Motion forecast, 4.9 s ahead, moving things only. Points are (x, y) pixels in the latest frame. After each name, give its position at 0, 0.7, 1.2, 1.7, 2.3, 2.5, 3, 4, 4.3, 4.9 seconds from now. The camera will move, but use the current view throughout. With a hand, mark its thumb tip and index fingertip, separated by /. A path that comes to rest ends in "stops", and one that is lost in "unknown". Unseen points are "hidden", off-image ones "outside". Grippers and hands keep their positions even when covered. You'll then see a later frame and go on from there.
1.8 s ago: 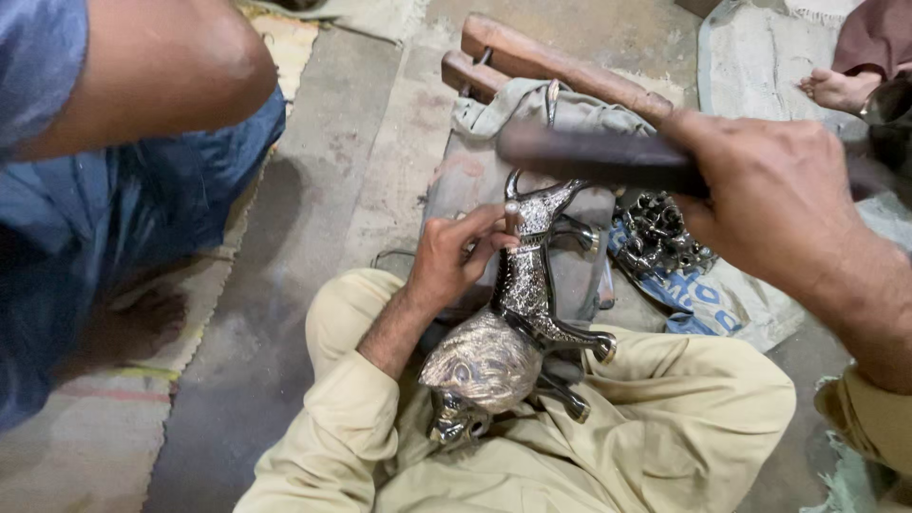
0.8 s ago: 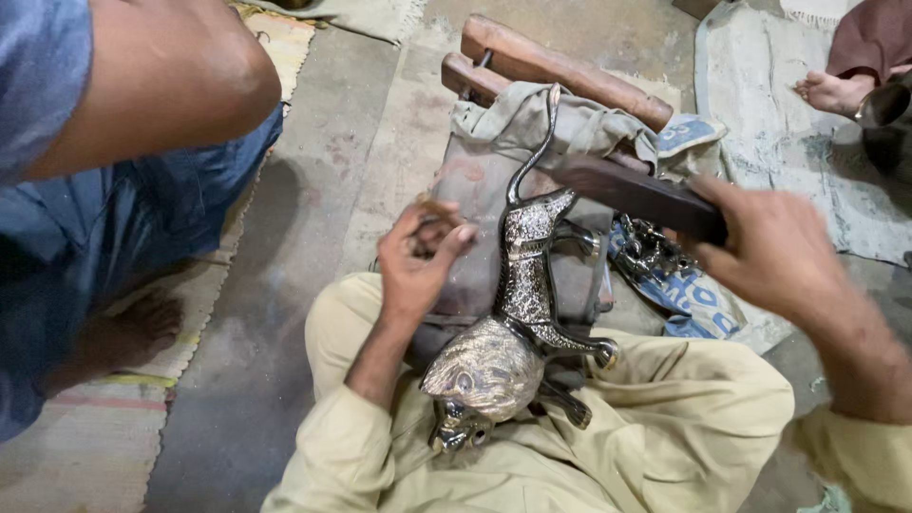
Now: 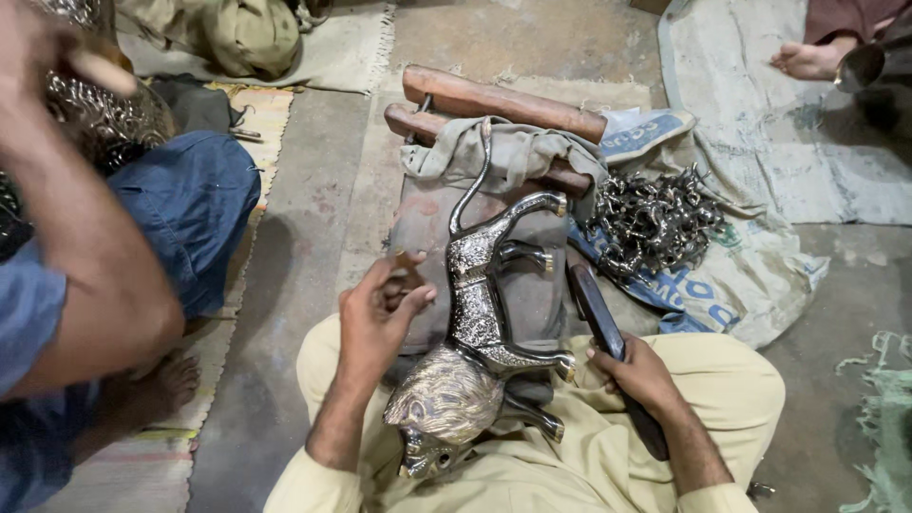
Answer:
dark wooden mallet bar: (618, 359) (617, 300) (640, 249) (628, 254) (626, 263) (627, 263) (622, 239) (625, 260) (614, 235) (621, 232)
small metal chisel: (413, 275) (493, 254) (499, 247) (499, 243) (501, 249) (502, 250) (504, 248) (497, 255) (493, 252) (501, 252)
left hand: (428, 292)/(417, 257) (493, 264)/(499, 237) (477, 266)/(498, 238) (473, 271)/(503, 236) (477, 269)/(504, 238) (472, 271)/(505, 239) (479, 271)/(509, 241) (489, 274)/(502, 247) (486, 271)/(496, 243) (486, 277)/(503, 245)
right hand: (587, 353)/(598, 353) (604, 322)/(621, 280) (632, 266)/(624, 217) (632, 273)/(625, 228) (619, 272)/(624, 242) (625, 275)/(623, 242) (632, 269)/(622, 230) (620, 270)/(624, 239) (625, 260)/(618, 222) (619, 268)/(623, 238)

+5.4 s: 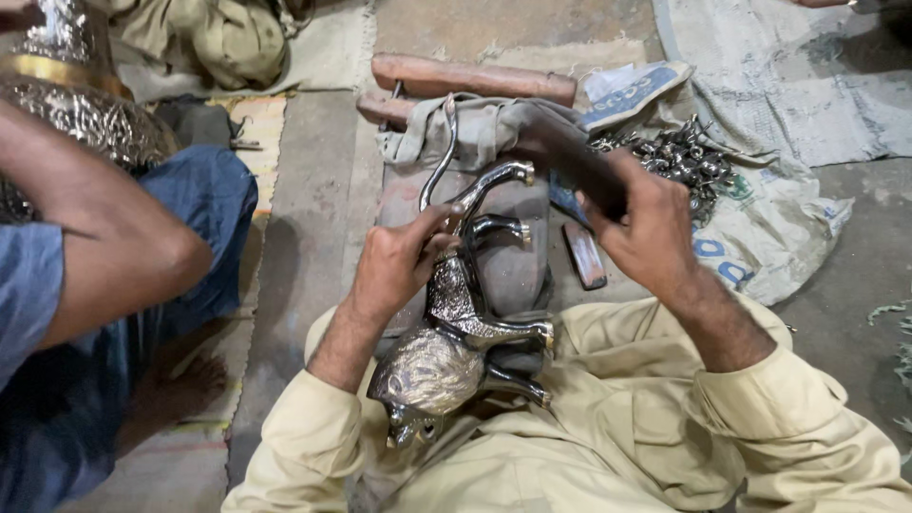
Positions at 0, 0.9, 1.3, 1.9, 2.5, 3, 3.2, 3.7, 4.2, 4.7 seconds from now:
dark wooden mallet bar: (596, 178) (590, 202) (593, 203) (563, 169) (545, 158) (573, 168) (563, 164) (575, 173) (526, 139) (514, 130)
small metal chisel: (455, 219) (464, 213) (462, 216) (431, 224) (438, 225) (440, 220) (440, 223) (435, 228) (419, 223) (421, 224)
left hand: (453, 243)/(454, 212) (448, 248)/(460, 211) (448, 250)/(461, 215) (433, 234)/(427, 210) (439, 237)/(432, 209) (435, 241)/(429, 218) (427, 244)/(430, 218) (432, 240)/(425, 225) (428, 237)/(414, 211) (424, 238)/(411, 212)
right hand: (591, 207)/(599, 176) (595, 215)/(591, 177) (601, 221)/(589, 184) (568, 188)/(547, 150) (564, 182)/(547, 149) (567, 184)/(555, 145) (560, 188)/(558, 148) (572, 187)/(541, 156) (520, 163)/(490, 128) (539, 154)/(513, 121)

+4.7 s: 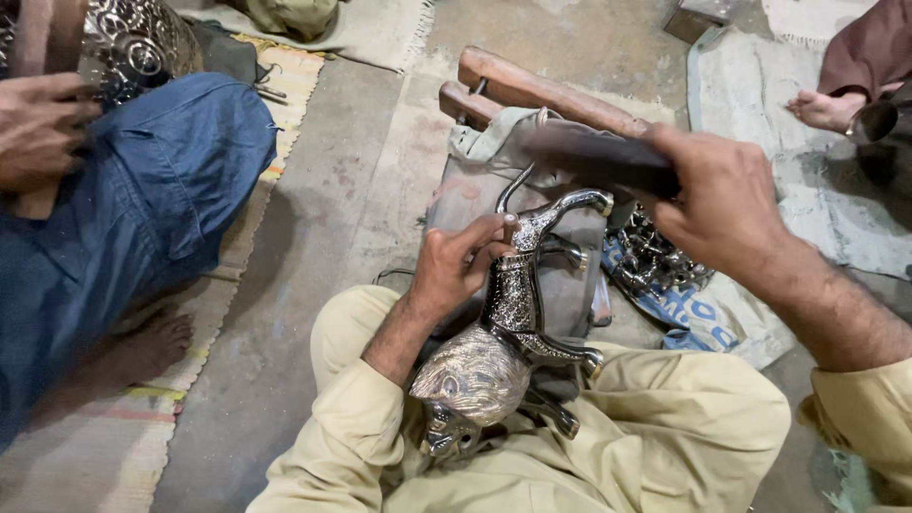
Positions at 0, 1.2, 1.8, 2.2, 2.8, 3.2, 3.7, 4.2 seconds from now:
dark wooden mallet bar: (641, 165) (677, 126) (668, 156) (667, 163) (688, 168) (699, 168) (693, 162) (687, 231)
small metal chisel: (507, 228) (495, 226) (506, 227) (507, 235) (510, 238) (509, 243) (510, 235) (445, 244)
left hand: (503, 242)/(504, 214) (501, 240)/(500, 212) (499, 239)/(502, 210) (498, 244)/(504, 218) (494, 250)/(509, 228) (493, 249)/(508, 227) (488, 245)/(505, 219) (460, 250)/(454, 230)
right hand: (658, 194)/(645, 157) (653, 154)/(654, 126) (661, 177)/(637, 138) (657, 179)/(640, 143) (660, 186)/(643, 155) (663, 181)/(652, 160) (669, 182)/(652, 141) (657, 263)/(671, 242)

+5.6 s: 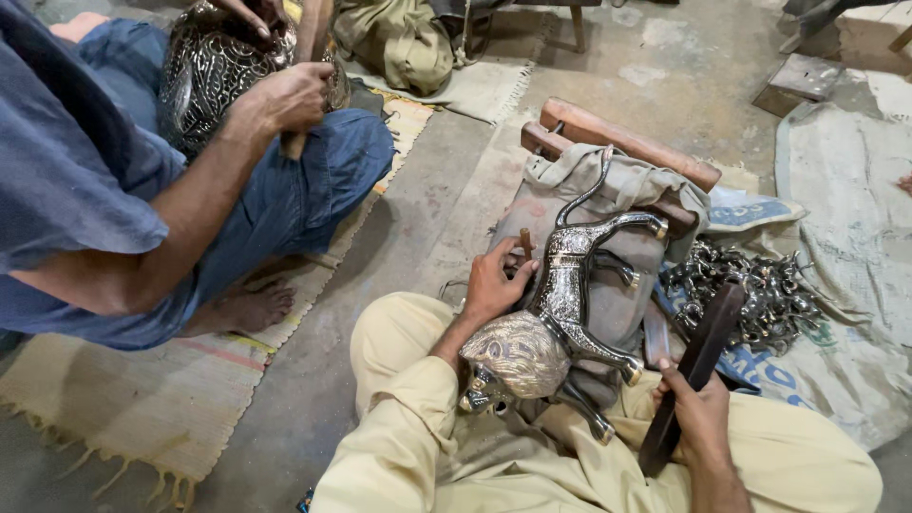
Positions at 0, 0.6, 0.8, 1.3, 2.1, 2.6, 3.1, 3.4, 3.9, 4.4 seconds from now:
dark wooden mallet bar: (691, 373) (702, 377) (690, 371) (677, 399) (692, 419) (671, 434) (743, 371) (705, 394) (712, 399) (764, 334)
small metal chisel: (526, 247) (530, 246) (531, 248) (532, 251) (536, 247) (533, 253) (528, 236) (509, 231) (501, 231) (525, 221)
left hand: (535, 264)/(528, 245) (539, 265)/(531, 244) (538, 265)/(531, 243) (537, 267)/(530, 244) (539, 265)/(534, 239) (537, 267)/(530, 242) (538, 249)/(528, 230) (521, 238)/(516, 223) (514, 241)/(508, 228) (540, 233)/(531, 214)
right hand: (663, 364)/(670, 366) (668, 364)/(677, 361) (664, 354)/(668, 358) (626, 363)/(634, 375) (671, 419)/(698, 417) (646, 420)/(666, 420) (718, 386)/(705, 386) (685, 401)/(684, 408) (688, 386)/(685, 394) (738, 331)/(730, 321)

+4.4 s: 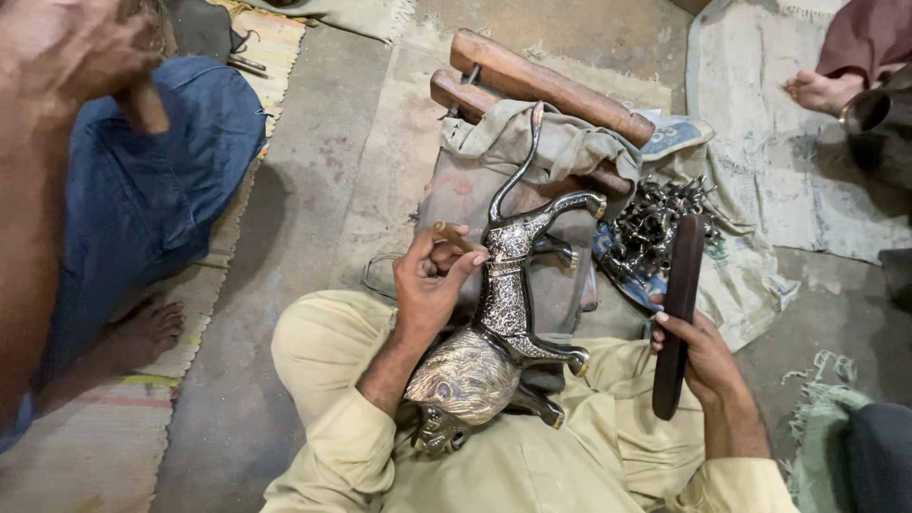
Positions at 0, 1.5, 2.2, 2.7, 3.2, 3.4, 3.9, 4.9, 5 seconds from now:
dark wooden mallet bar: (678, 316) (578, 128) (616, 123) (596, 155) (631, 147) (639, 145) (627, 136) (705, 183) (680, 178)
small metal chisel: (459, 241) (467, 255) (470, 254) (482, 253) (486, 260) (488, 257) (482, 256) (488, 266) (491, 254)
left hand: (477, 255)/(465, 230) (484, 259)/(469, 250) (478, 262)/(466, 251) (488, 267)/(475, 251) (489, 264)/(475, 256) (490, 264)/(477, 250) (493, 264)/(476, 253) (500, 266)/(489, 254) (499, 264)/(490, 246)
right hand: (658, 316)/(650, 300) (534, 159)/(522, 134) (562, 155)/(544, 138) (578, 166)/(554, 143) (582, 162)/(562, 146) (590, 160)/(573, 143) (583, 153)/(555, 128) (658, 187)/(633, 168) (657, 183)/(631, 162)

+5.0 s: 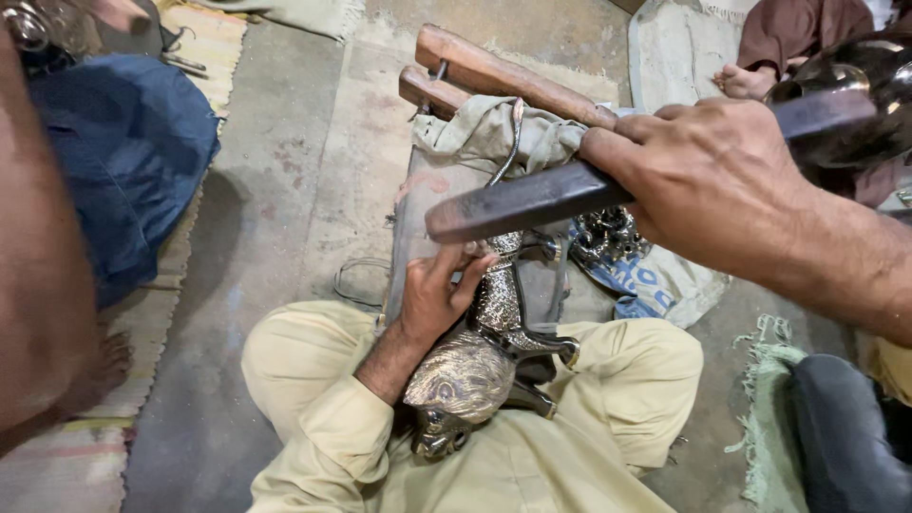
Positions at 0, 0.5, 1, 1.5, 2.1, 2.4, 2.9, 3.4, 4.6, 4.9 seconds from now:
dark wooden mallet bar: (653, 165) (669, 168) (682, 181) (637, 180) (637, 190) (671, 185) (675, 196) (635, 199) (636, 206) (651, 201)
right hand: (632, 171)/(607, 153) (630, 179)/(612, 160) (636, 182)/(616, 165) (622, 198)/(619, 160) (637, 199)/(627, 173) (633, 192)/(627, 175) (636, 187)/(622, 175) (640, 213)/(637, 175) (638, 208)/(632, 183) (648, 211)/(645, 186)

